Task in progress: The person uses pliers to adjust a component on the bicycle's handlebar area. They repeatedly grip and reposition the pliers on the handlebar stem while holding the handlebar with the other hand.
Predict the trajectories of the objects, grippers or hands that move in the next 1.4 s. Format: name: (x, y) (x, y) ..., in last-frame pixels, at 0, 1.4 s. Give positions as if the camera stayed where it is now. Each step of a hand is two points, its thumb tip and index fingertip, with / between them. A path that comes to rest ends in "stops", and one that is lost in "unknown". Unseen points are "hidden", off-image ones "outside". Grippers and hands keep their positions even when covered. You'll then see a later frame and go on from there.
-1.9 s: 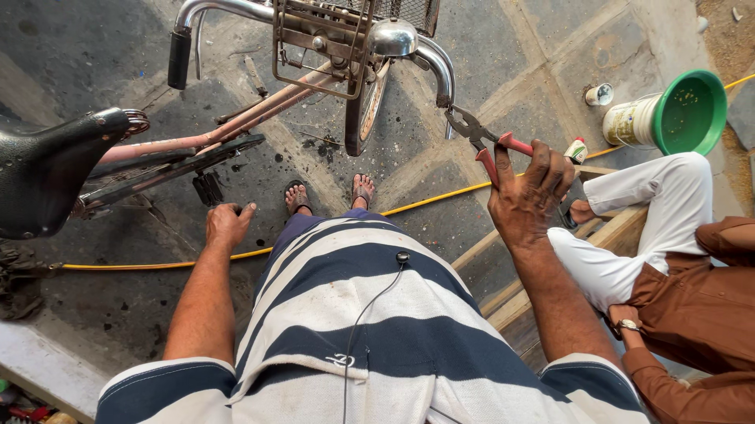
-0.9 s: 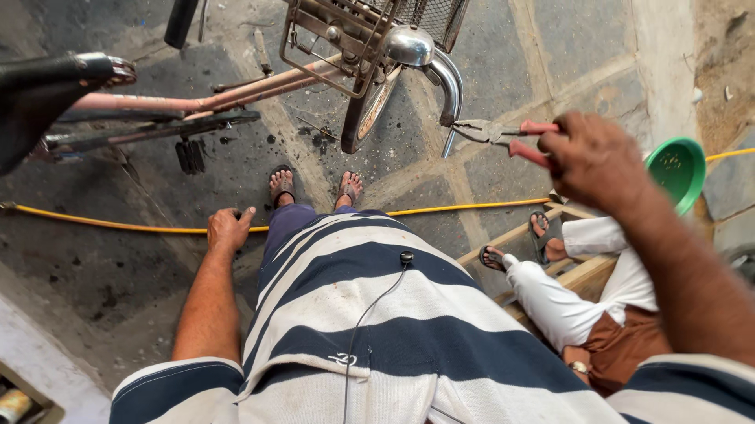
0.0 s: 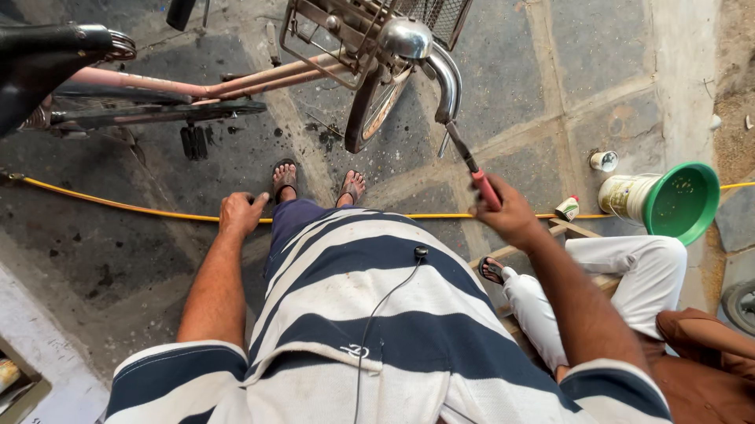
red-handled pliers: (471, 164) (383, 194)
black handlebar grip: (249, 200) (319, 190)
left hand: (273, 186)/(257, 195) (349, 156)/(355, 172)
right hand: (474, 209)/(478, 182) (405, 229)/(406, 205)

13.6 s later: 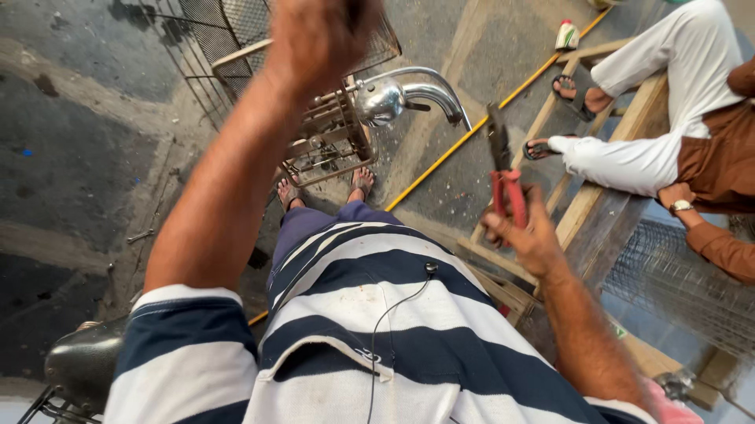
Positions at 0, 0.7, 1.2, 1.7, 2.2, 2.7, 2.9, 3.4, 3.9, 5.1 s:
red-handled pliers: (503, 165) (423, 201) (426, 211) (420, 221) (411, 214) (429, 212) (448, 213) (445, 174) (450, 175) (426, 168)
black handlebar grip: hidden (372, 194) (366, 204) (359, 211) (369, 209) (383, 213) (373, 211) (273, 156) (278, 159) (256, 169)
left hand: (372, 0)/(363, 12) (381, 139)/(401, 150) (387, 159)/(407, 160) (389, 177)/(402, 170) (382, 161)/(398, 160) (392, 164)/(408, 167) (386, 160)/(402, 166) (261, 99)/(276, 105) (266, 102)/(283, 107) (237, 118)/(253, 122)
right hand: (493, 218)/(504, 191) (429, 245)/(439, 211) (443, 257)/(427, 241) (436, 264)/(419, 253) (418, 259)/(410, 242) (452, 256)/(451, 221) (443, 250)/(450, 224) (440, 214)/(448, 193) (441, 216)/(455, 204) (415, 193)/(429, 163)

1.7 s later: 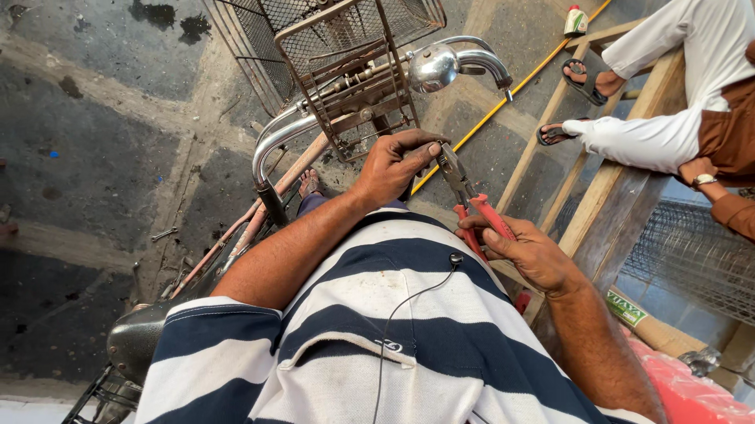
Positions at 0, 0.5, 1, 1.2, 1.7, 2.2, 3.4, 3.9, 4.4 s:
red-handled pliers: (465, 193) (454, 188) (474, 184) (493, 184) (485, 147) (489, 150) (463, 145) (490, 143) (529, 160)
black handlebar grip: (406, 185) (413, 184) (425, 189) (416, 187) (323, 133) (327, 137) (309, 145) (327, 148) (346, 153)
left hand: (437, 149)/(447, 143) (426, 135)/(440, 135) (433, 139)/(448, 143) (429, 136)/(443, 141) (313, 76)/(326, 83) (317, 80)/(332, 85) (291, 96)/(305, 99) (323, 99)/(338, 104) (353, 104)/(364, 111)
right hand: (485, 233)/(463, 226) (465, 230)/(453, 217) (498, 225)/(497, 191) (490, 220)/(493, 195) (482, 186)/(488, 166) (482, 190)/(494, 179) (452, 170)/(464, 141) (471, 164)/(485, 137) (521, 222)/(538, 226)

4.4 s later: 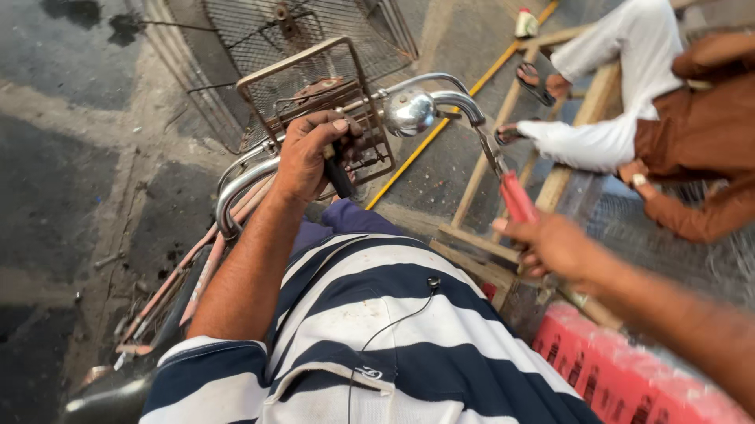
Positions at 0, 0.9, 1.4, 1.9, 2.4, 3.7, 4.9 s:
red-handled pliers: (503, 173) (480, 172) (483, 157) (465, 170) (452, 191) (415, 152) (405, 153)
black handlebar grip: (336, 173) (320, 171) (320, 173) (311, 169) (361, 203) (298, 210) (308, 213)
left hand: (342, 126)/(353, 131) (320, 127)/(333, 128) (325, 127)/(337, 130) (309, 121)/(321, 124) (367, 156)/(378, 162) (288, 159)/(299, 164) (296, 161)/(307, 165)
right hand: (499, 229)/(512, 232) (478, 218)/(482, 201) (485, 182)/(492, 162) (468, 220)/(469, 198) (462, 223)/(482, 209) (417, 183)/(429, 159) (409, 195)/(404, 200)

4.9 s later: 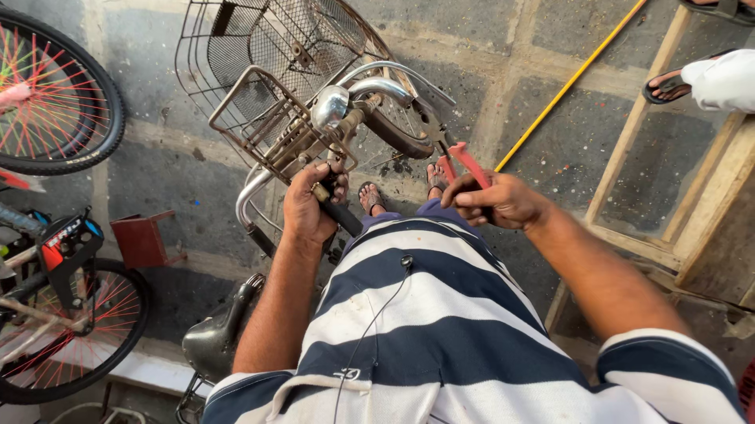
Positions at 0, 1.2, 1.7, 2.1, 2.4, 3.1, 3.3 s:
red-handled pliers: (448, 143) (500, 141) (473, 167) (500, 139) (478, 133) (482, 127) (485, 126)
black handlebar grip: (339, 213) (356, 203) (417, 188) (413, 187) (404, 190) (400, 188) (392, 185)
left hand: (321, 168)/(334, 170) (350, 157)/(363, 156) (419, 138)/(431, 142) (410, 137)/(425, 140) (402, 141)/(416, 144) (395, 139)/(408, 140) (383, 133)/(398, 133)
right hand: (456, 187)/(456, 193) (495, 183)/(501, 184) (496, 207)/(495, 173) (506, 185)/(504, 167) (491, 180)/(483, 168) (493, 173)/(488, 168) (497, 172)/(490, 167)

